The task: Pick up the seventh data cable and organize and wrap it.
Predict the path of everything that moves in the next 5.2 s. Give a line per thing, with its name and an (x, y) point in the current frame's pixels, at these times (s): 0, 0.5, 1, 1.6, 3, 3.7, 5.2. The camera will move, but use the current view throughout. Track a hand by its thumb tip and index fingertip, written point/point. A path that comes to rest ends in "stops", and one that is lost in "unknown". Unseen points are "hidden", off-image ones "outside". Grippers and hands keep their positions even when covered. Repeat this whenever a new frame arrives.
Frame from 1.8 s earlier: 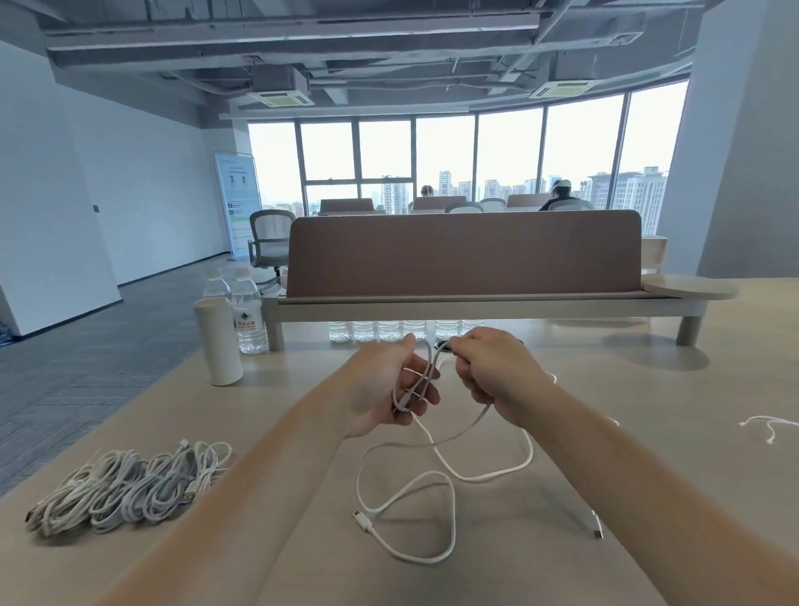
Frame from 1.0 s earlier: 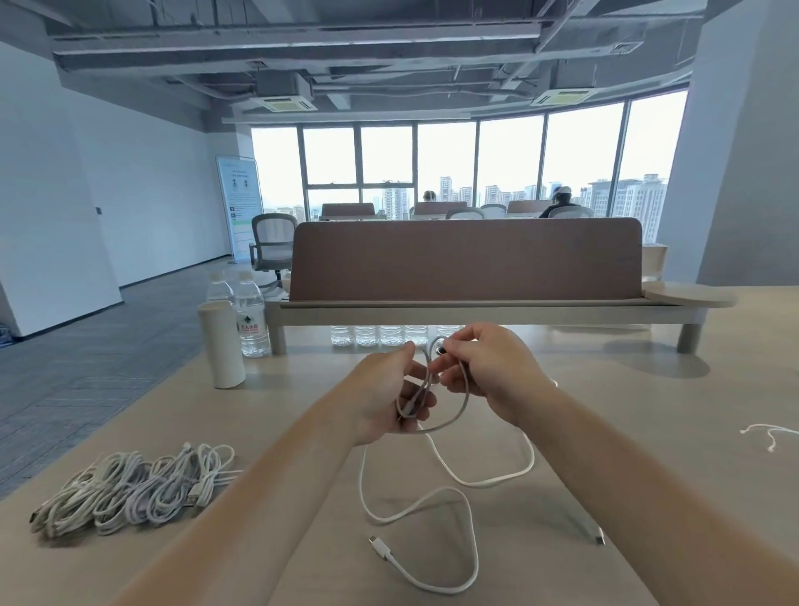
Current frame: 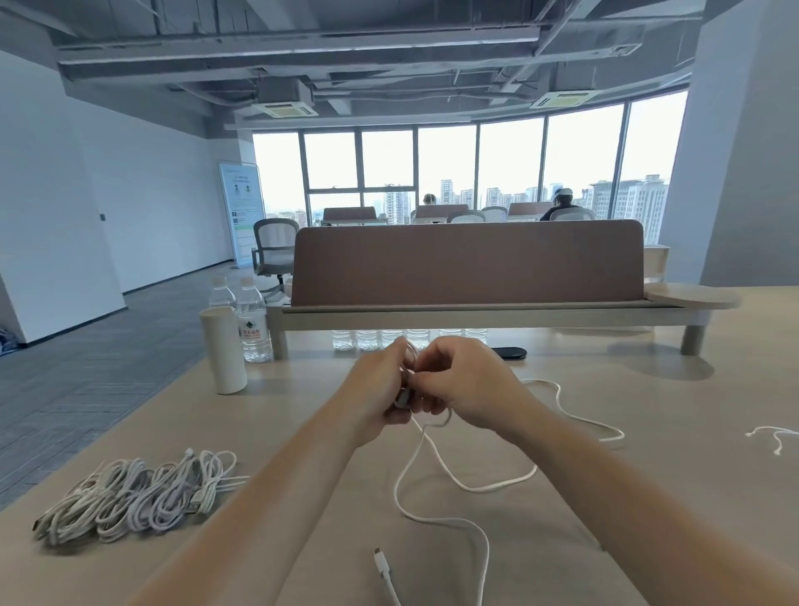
grey-white data cable: (407, 391) (397, 377) (380, 365) (407, 398) (401, 397) (400, 402) (395, 382)
left hand: (407, 349)/(422, 372) (390, 343)/(412, 364) (371, 333)/(393, 350) (414, 354)/(424, 391) (391, 350)/(414, 388) (404, 344)/(421, 383) (392, 336)/(409, 372)
right hand: (414, 380)/(418, 376) (415, 384)/(416, 408) (431, 398)/(425, 422) (430, 391)/(441, 401) (448, 361)/(431, 362) (413, 375)/(390, 381) (437, 394)/(438, 415)

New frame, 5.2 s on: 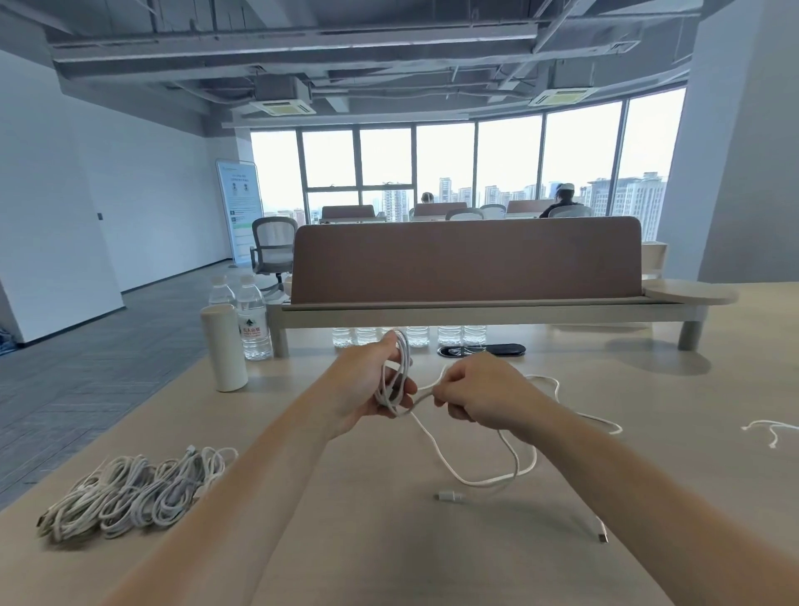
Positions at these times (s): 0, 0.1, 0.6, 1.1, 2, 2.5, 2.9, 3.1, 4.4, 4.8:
grey-white data cable: (396, 377) (400, 380) (410, 388) (362, 360) (394, 385) (400, 389) stops
left hand: (392, 332)/(410, 368) (398, 335)/(412, 371) (414, 346)/(429, 385) (359, 324)/(381, 357) (389, 343)/(404, 381) (395, 346)/(408, 383) (395, 337)/(413, 377) (398, 337)/(406, 374) (412, 348)/(424, 390) (410, 350)/(416, 393)
right hand: (437, 389)/(439, 410) (439, 386)/(443, 408) (441, 378)/(449, 409) (460, 393)/(457, 400) (426, 364)/(421, 366) (432, 367)/(426, 374) (418, 389)/(390, 377) (418, 394)/(392, 383) (424, 382)/(431, 376) (439, 357)/(441, 371)

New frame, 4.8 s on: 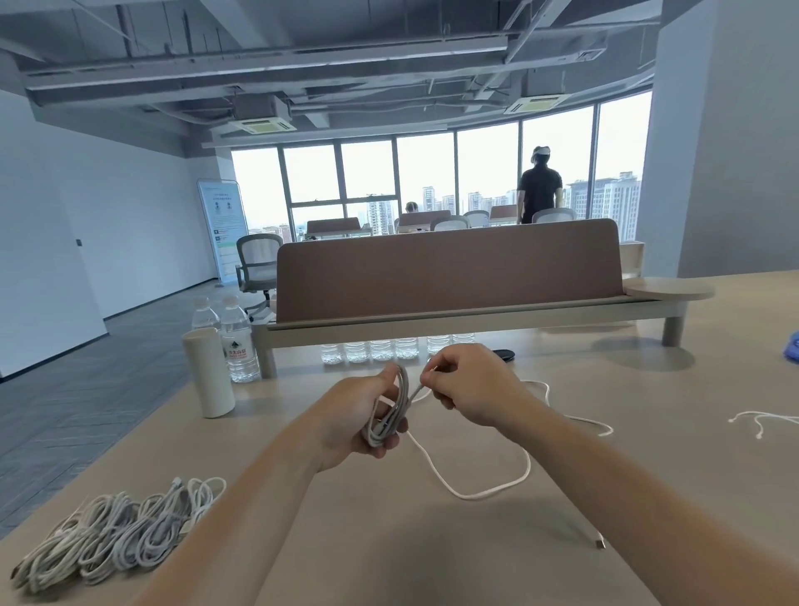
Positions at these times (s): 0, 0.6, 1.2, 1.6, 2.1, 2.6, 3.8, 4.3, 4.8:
grey-white data cable: (390, 410) (395, 412) (395, 408) (431, 403) (569, 406) (714, 407) (734, 403) (647, 369) (474, 353)
white twist tie: (763, 416) (763, 416) (763, 416) (763, 416) (763, 416) (763, 416) (725, 440) (664, 389) (465, 321)
left hand: (396, 366)/(404, 409) (396, 357)/(410, 409) (395, 363)/(398, 408) (434, 361)/(460, 417) (569, 363)/(585, 411) (717, 369)/(733, 416) (738, 363)/(745, 410) (648, 330)/(657, 375) (470, 318)/(486, 356)
right hand: (425, 371)/(428, 385) (415, 372)/(414, 377) (419, 377)/(417, 395) (455, 372)/(452, 388) (591, 382)/(584, 397) (790, 419)/(786, 437) (782, 439)/(775, 444) (706, 377)/(698, 379) (502, 384)/(493, 387)

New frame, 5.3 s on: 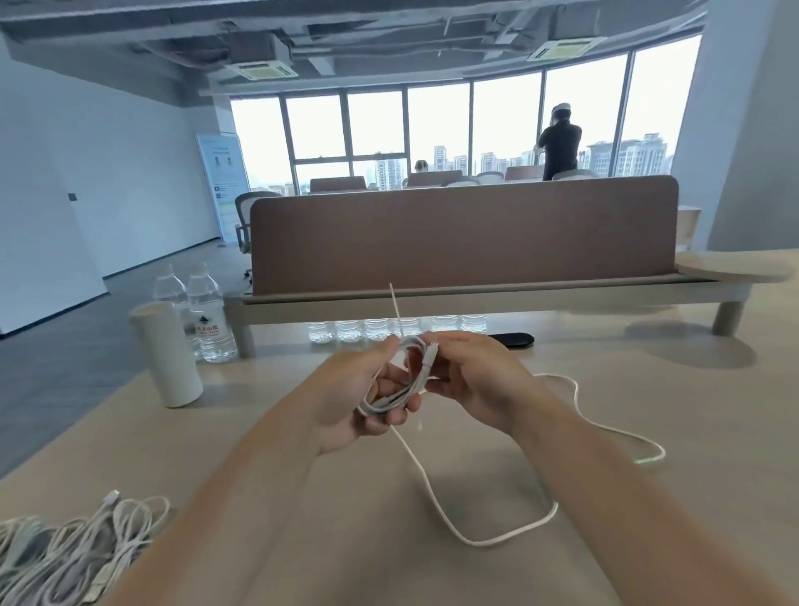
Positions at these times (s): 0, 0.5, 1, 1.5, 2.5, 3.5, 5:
grey-white data cable: (402, 380) (413, 376) (394, 344) (392, 344) (408, 353) (410, 362) (418, 375)
white twist tie: (399, 325) (443, 323) (419, 331) (413, 349) (403, 345) (395, 332) (424, 359)
left hand: (401, 338)/(416, 389) (414, 336)/(425, 385) (385, 310)/(406, 346) (379, 310)/(403, 346) (401, 314)/(423, 326) (413, 322)/(428, 346) (421, 345)/(426, 375)
right hand: (424, 345)/(406, 351) (443, 334)/(434, 345) (446, 342)/(426, 348) (424, 353)/(421, 361) (414, 353)/(414, 361) (417, 361)/(417, 371) (426, 344)/(432, 358)

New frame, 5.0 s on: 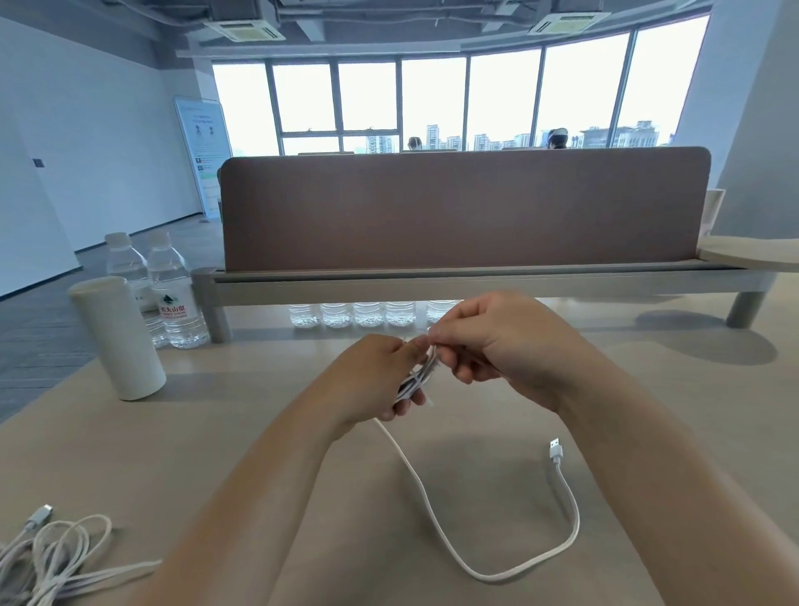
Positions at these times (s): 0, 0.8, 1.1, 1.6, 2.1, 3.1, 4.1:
grey-white data cable: (418, 372) (399, 350) (402, 347) (424, 362) (448, 408) (401, 332) (407, 340)
white twist tie: (424, 352) (413, 353) (416, 355) (427, 367) (445, 403) (399, 327) (395, 322)
left hand: (422, 336)/(427, 372) (396, 322)/(414, 350) (397, 325)/(421, 351) (417, 335)/(440, 371) (449, 383)/(479, 369) (391, 322)/(409, 339) (396, 343)/(401, 359)
right hand: (430, 336)/(437, 354) (426, 359)/(438, 370) (427, 369)/(441, 378) (446, 386)/(442, 399) (464, 384)/(453, 368) (407, 338)/(426, 359) (430, 360)/(407, 369)

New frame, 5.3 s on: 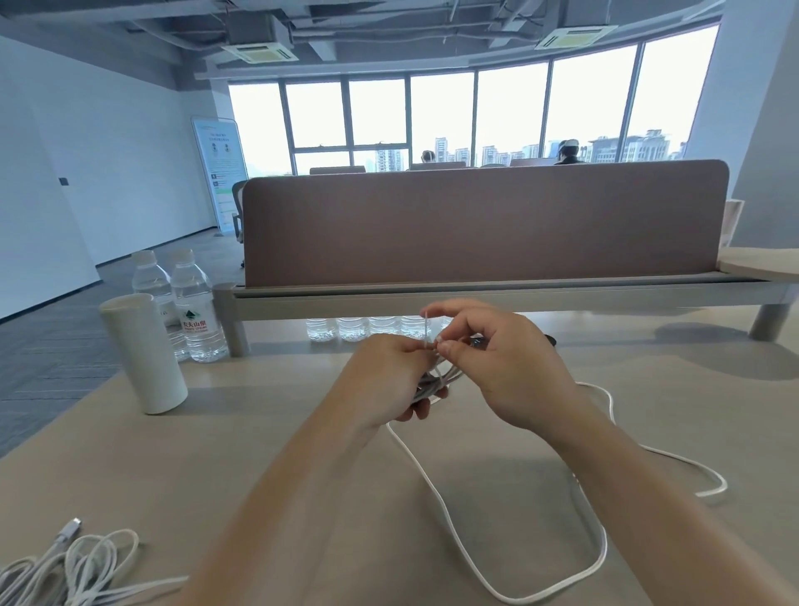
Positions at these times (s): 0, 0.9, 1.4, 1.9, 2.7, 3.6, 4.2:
grey-white data cable: (437, 374) (431, 374) (421, 363) (422, 364) (422, 364) (432, 369) (434, 347)
white twist tie: (429, 344) (440, 358) (432, 352) (430, 351) (430, 352) (437, 355) (441, 344)
left hand: (430, 353)/(446, 369) (437, 347)/(439, 351) (420, 337)/(420, 343) (418, 342)/(421, 344) (418, 343)/(421, 347) (423, 346)/(431, 359) (426, 341)/(443, 364)
right hand: (441, 340)/(443, 356) (447, 340)/(440, 348) (448, 330)/(444, 341) (448, 334)/(445, 342) (446, 339)/(441, 349) (447, 350)/(452, 377) (459, 350)/(454, 360)

